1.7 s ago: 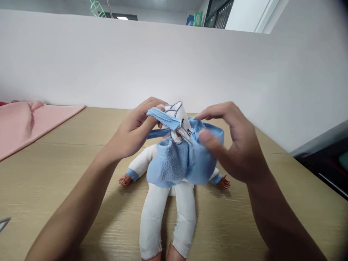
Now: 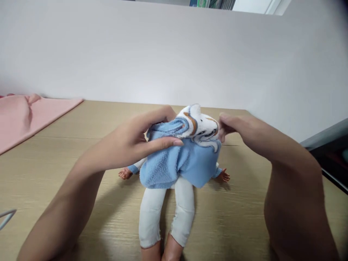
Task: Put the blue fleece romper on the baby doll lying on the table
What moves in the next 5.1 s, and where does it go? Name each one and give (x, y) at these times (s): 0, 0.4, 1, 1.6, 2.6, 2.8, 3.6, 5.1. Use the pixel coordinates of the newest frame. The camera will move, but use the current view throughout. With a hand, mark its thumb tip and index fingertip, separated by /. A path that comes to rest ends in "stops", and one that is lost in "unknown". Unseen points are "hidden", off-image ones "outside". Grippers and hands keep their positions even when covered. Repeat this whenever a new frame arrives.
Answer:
blue fleece romper: (182, 149) (184, 160) (186, 163) (181, 157) (182, 143) (185, 146) outside outside
left hand: (182, 145)/(178, 138) (176, 142)/(180, 135) (167, 167)/(167, 160) (167, 163)/(169, 157) (168, 153)/(169, 145) (177, 156)/(165, 146) (144, 246)/(142, 220) outside/(159, 208)
right hand: (215, 113)/(214, 132) (225, 212)/(195, 164) (195, 137)/(185, 128) (188, 167)/(173, 151) (181, 136)/(172, 132) (173, 161)/(164, 130) (161, 247)/(157, 232) outside/(159, 221)

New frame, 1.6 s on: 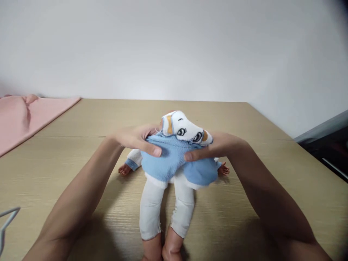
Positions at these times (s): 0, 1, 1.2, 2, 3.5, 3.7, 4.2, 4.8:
blue fleece romper: (178, 151) (179, 137) (182, 140) outside outside outside (165, 241) (168, 231)
left hand: (163, 158)/(167, 151) (165, 147)/(166, 140) (174, 150)/(162, 141) (145, 239)/(142, 215) (155, 260)/(159, 203) (157, 252)/(157, 201) (152, 236)/(147, 192) (158, 229)/(144, 187)
right hand: (185, 161)/(171, 146) (177, 129)/(169, 127) (168, 155)/(160, 124) (162, 239)/(157, 225) outside/(159, 215) (179, 254)/(160, 209) (175, 236)/(158, 203) (173, 234)/(161, 202)

